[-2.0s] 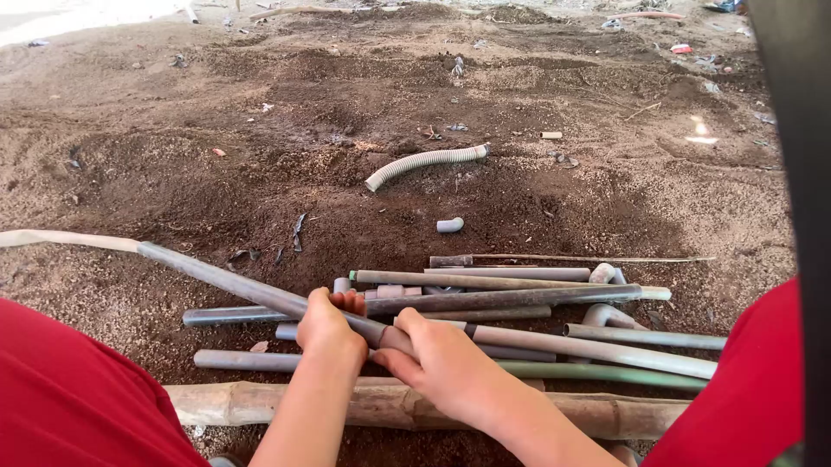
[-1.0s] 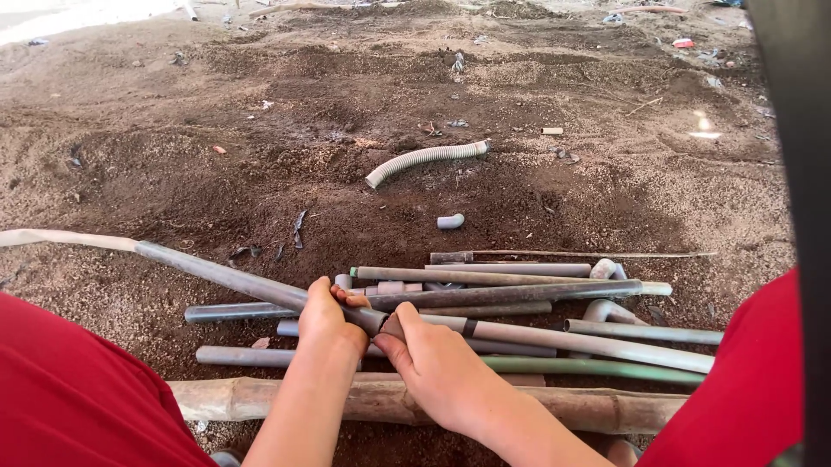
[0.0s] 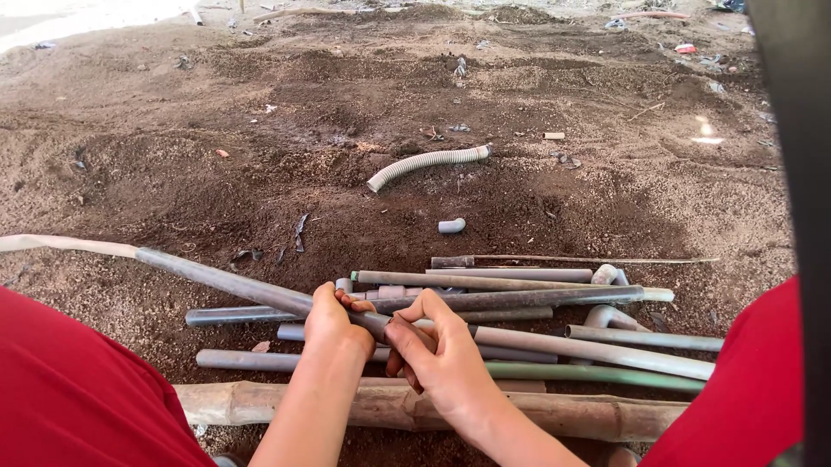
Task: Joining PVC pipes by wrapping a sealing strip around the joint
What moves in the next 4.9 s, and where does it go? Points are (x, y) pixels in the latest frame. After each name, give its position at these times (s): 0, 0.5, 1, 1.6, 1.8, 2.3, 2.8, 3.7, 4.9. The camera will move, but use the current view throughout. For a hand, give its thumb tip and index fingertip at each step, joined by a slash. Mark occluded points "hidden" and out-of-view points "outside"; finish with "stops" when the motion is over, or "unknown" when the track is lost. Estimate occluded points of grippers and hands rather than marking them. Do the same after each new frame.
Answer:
brownish sealing strip: (413, 340) (420, 334) (414, 346) (414, 335) (424, 329) (426, 330) (415, 328) (425, 320) (418, 323)
left hand: (325, 285)/(331, 293) (328, 279)/(337, 287) (330, 287)/(338, 293) (342, 303)/(350, 300) (337, 295)/(344, 293) (334, 292)/(346, 298) (334, 286)/(334, 288) (335, 291)/(335, 291) (330, 285)/(330, 287)
right hand: (390, 331)/(399, 333) (417, 302)/(397, 319) (401, 325)/(398, 332) (403, 331)/(410, 340) (397, 341)/(406, 331) (404, 333)/(404, 331) (395, 347)/(400, 320) (400, 323)/(404, 316) (400, 331)/(405, 322)

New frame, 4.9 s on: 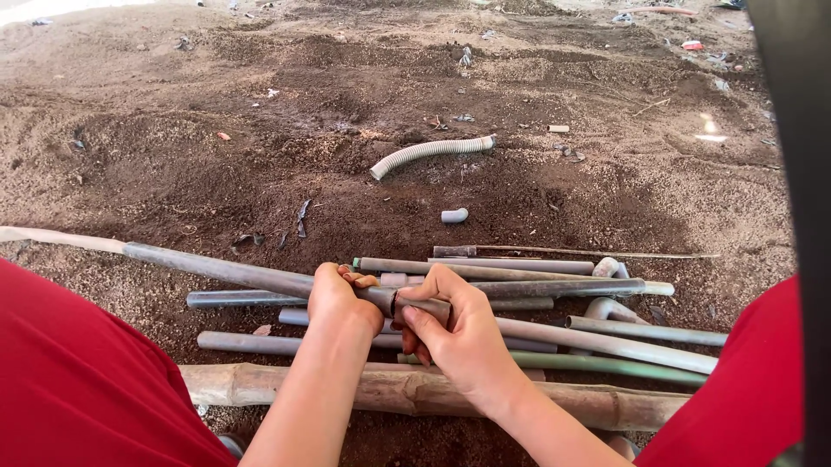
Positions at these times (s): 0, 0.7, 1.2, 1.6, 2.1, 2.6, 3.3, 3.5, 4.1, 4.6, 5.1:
gray PVC pipe with pale hose attached: (258, 278) (265, 308) (254, 301) stops
brownish sealing strip: (423, 309) (464, 284) (465, 280) (463, 291) (455, 312) (430, 325) (421, 315) (428, 320) (431, 309) (435, 305) (432, 318)
left hand: (334, 271)/(334, 272) (420, 296)/(398, 312) (446, 252)/(472, 244) (445, 261)/(467, 282) (431, 279)/(463, 290) (406, 290)/(438, 308) (402, 301)/(429, 304) (403, 304)/(428, 303) (405, 286)/(432, 287) (403, 282)/(425, 286) (408, 296)/(429, 296)
right hand: (405, 316)/(411, 307) (457, 265)/(453, 270) (463, 266)/(468, 266) (465, 283)/(464, 279) (451, 302)/(450, 304) (427, 309)/(422, 313) (418, 323)/(415, 323) (414, 334)/(420, 325) (422, 323)/(433, 317) (426, 317)/(434, 316) (415, 317)/(427, 332)

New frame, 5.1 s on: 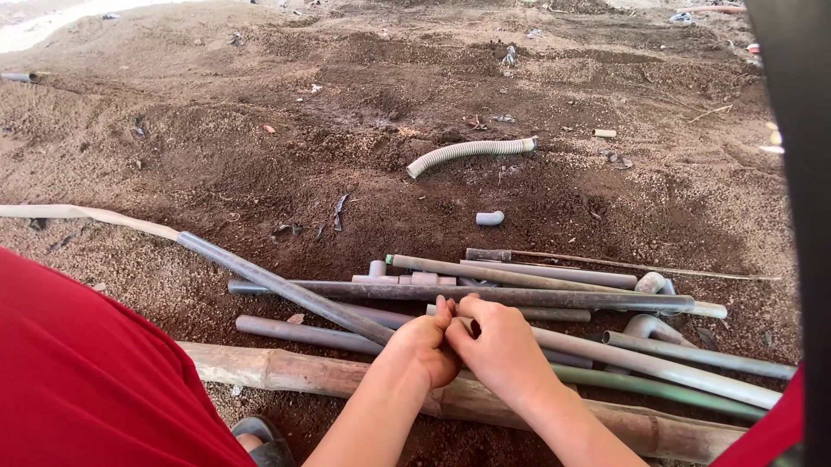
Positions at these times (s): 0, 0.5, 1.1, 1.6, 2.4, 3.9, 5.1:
brownish sealing strip: (466, 324) (461, 314) (449, 324) (444, 323) (453, 309) (463, 300) (479, 317)
left hand: (442, 299)/(463, 301) (443, 290)/(468, 307) (430, 295)/(452, 301) (423, 300)/(440, 304) (429, 284)/(447, 287) (451, 292)/(470, 295) (467, 282)/(480, 301)
right hand: (451, 323)/(462, 339) (463, 323)/(457, 320) (449, 318)/(447, 314) (447, 327)/(442, 320) (456, 296)/(498, 275) (470, 300)/(453, 298) (461, 322)/(454, 312)

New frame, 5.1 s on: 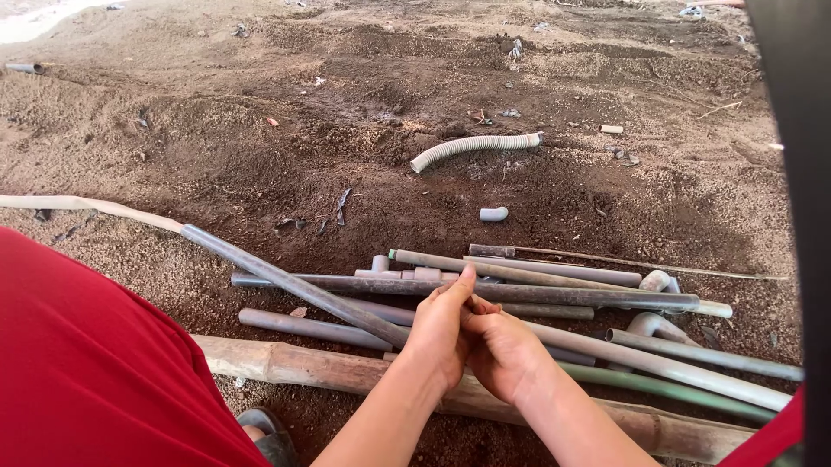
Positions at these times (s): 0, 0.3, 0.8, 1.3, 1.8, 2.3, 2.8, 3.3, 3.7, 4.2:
gray PVC pipe with pale hose attached: (293, 284) (293, 284) (293, 284) (293, 284) (293, 284) (300, 290) (298, 290) (313, 270) (311, 260) (307, 266)
brownish sealing strip: (475, 305) (472, 311) (448, 311) (455, 303) (452, 310) (490, 307) (481, 300) (482, 310) (469, 318) (475, 299)
left hand: (464, 270)/(477, 289) (453, 275)/(473, 295) (422, 285)/(450, 291) (434, 283)/(470, 284) (436, 288)/(464, 286) (415, 322)/(414, 331) (419, 343)/(413, 358) (416, 288)/(428, 293) (397, 258)/(399, 266) (403, 261)/(395, 274)
right hand: (458, 311)/(451, 301) (459, 321)/(458, 305) (448, 320)/(462, 318) (456, 297)/(451, 314) (453, 313)/(451, 333) (484, 308)/(485, 332) (486, 287)/(467, 330) (476, 280)/(460, 314) (466, 288)/(450, 323) (478, 277)/(462, 300)

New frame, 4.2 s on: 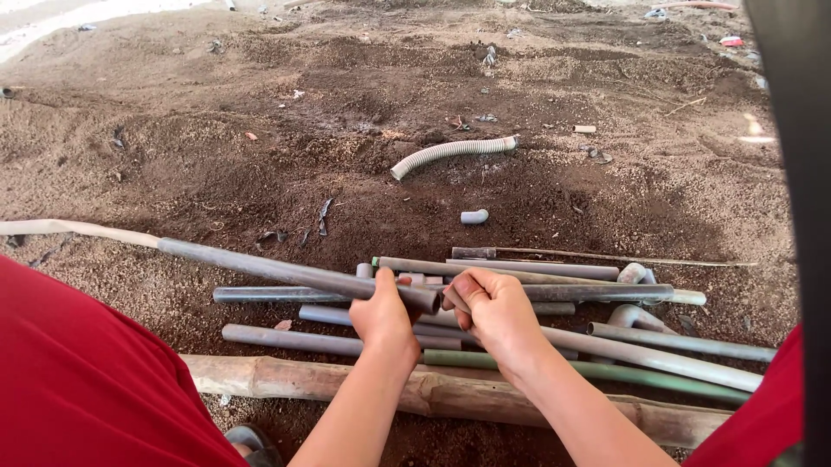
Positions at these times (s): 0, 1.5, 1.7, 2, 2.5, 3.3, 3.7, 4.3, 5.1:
gray PVC pipe with pale hose attached: (292, 274) (278, 295) (278, 295) (278, 295) (285, 300) (300, 272) (301, 267) stops
left hand: (388, 265)/(381, 279) (446, 276)/(464, 278) (439, 278)/(452, 281) (435, 282)/(454, 284) (382, 341)/(385, 346) (392, 280)/(374, 287) (388, 268)/(374, 276) (380, 263)/(385, 263) (371, 257)/(375, 257)
right hand: (459, 277)/(445, 300) (457, 281)/(458, 319) (451, 293)/(444, 316) (448, 302)/(441, 327) (476, 308)/(459, 327) (475, 294)/(453, 312) (478, 291)/(452, 309) (464, 286)/(456, 314) (472, 248)/(429, 286)

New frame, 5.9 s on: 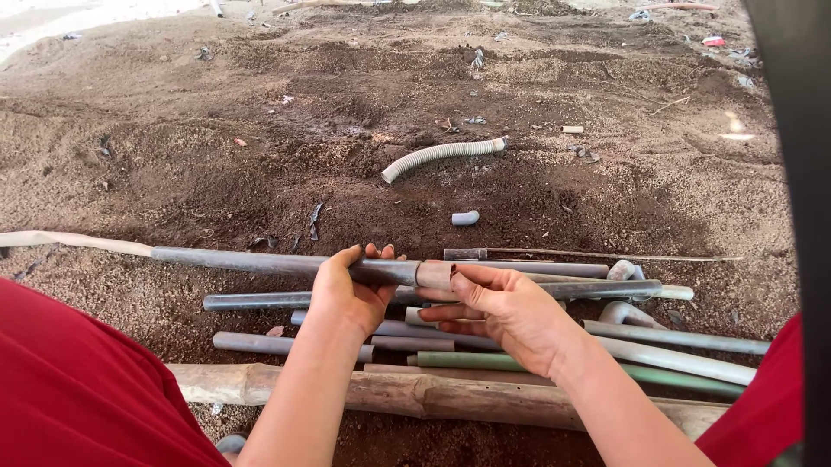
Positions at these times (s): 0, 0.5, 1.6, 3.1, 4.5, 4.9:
gray PVC pipe with pale hose attached: (283, 263) (282, 269) (280, 284) (253, 278) (233, 290) (235, 291)
brownish sealing strip: (435, 275) (435, 287) (430, 317) (368, 321) (358, 336) (355, 342)
left hand: (354, 249)/(360, 253) (352, 254)/(361, 259) (349, 283)/(359, 285) (301, 274)/(313, 278) (289, 289)/(300, 292) (288, 290)/(300, 294)
right hand: (453, 282)/(433, 269) (455, 290)/(431, 268) (431, 323)/(417, 304) (371, 330)/(352, 316) (353, 332)/(348, 345) (343, 339)/(341, 346)

